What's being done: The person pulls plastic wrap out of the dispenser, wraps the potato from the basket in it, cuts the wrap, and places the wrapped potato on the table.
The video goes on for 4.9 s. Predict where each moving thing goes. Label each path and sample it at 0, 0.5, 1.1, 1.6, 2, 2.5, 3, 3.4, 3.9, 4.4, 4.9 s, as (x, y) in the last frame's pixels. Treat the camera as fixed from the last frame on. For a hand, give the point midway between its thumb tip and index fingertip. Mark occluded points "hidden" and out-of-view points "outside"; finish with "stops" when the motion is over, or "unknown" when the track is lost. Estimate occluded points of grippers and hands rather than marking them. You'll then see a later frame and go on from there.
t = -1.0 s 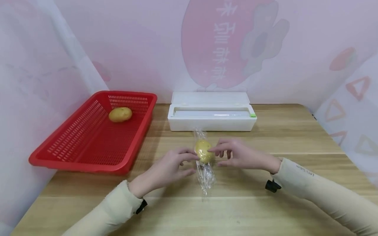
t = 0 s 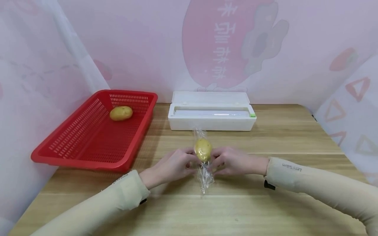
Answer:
left hand: (193, 167) (193, 167) (197, 161) (194, 153) (195, 146) (195, 148) (195, 147) (194, 147) (195, 143) (195, 147) (195, 148)
right hand: (204, 174) (202, 164) (201, 152) (199, 149) (197, 141) (196, 142) (196, 147) (197, 145) (198, 143) (198, 143) (196, 146)

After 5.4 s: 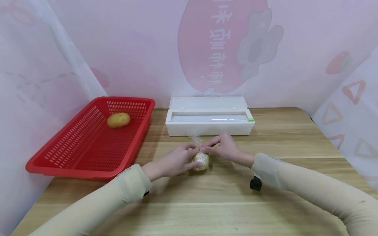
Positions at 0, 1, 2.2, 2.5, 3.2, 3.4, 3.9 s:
left hand: (195, 156) (192, 155) (193, 155) (193, 151) (190, 147) (183, 145) (187, 149)
right hand: (194, 149) (196, 153) (194, 154) (194, 155) (195, 156) (195, 157) (196, 152)

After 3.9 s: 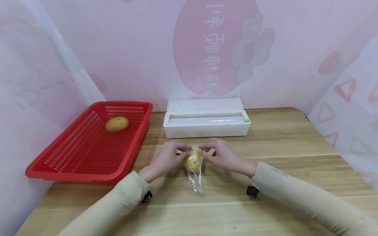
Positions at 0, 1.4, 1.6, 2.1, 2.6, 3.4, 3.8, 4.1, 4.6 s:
left hand: (185, 151) (184, 171) (185, 172) (184, 166) (184, 163) (183, 167) (186, 164) (185, 159) (182, 159)
right hand: (193, 153) (193, 160) (193, 161) (193, 166) (192, 166) (189, 162) (188, 162) stops

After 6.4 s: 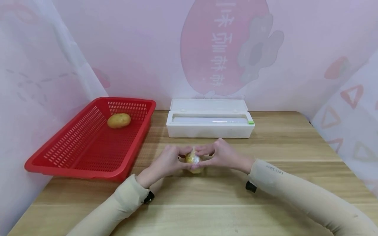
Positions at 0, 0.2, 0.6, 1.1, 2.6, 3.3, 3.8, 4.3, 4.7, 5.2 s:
yellow potato in plastic wrap: (195, 161) (195, 161) (194, 162) (195, 161) (194, 162) (195, 161) (195, 159) (199, 161) (203, 167) (205, 167)
right hand: (189, 159) (187, 158) (187, 155) (187, 152) (191, 153) (192, 155) (191, 159) (197, 155) (198, 156) (200, 157)

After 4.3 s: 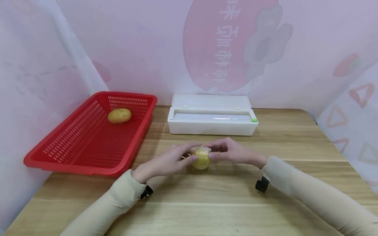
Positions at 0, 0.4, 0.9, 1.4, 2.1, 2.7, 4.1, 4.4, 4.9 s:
yellow potato in plastic wrap: (201, 159) (205, 166) (207, 166) (206, 165) (206, 165) (206, 165) (229, 154) (249, 151) (278, 139)
left hand: (193, 151) (193, 153) (196, 153) (199, 165) (197, 169) (197, 170) (190, 151) (190, 151) (187, 152)
right hand: (198, 153) (200, 154) (202, 155) (200, 163) (200, 163) (200, 164) (220, 152) (240, 150) (268, 136)

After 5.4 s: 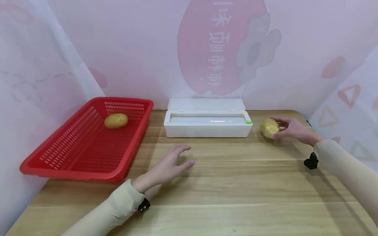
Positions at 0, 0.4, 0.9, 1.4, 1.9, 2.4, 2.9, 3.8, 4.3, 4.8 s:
left hand: (185, 154) (186, 153) (182, 133) (168, 121) (171, 122) (171, 120) stops
right hand: (263, 127) (259, 128) (251, 115) (235, 121) stops

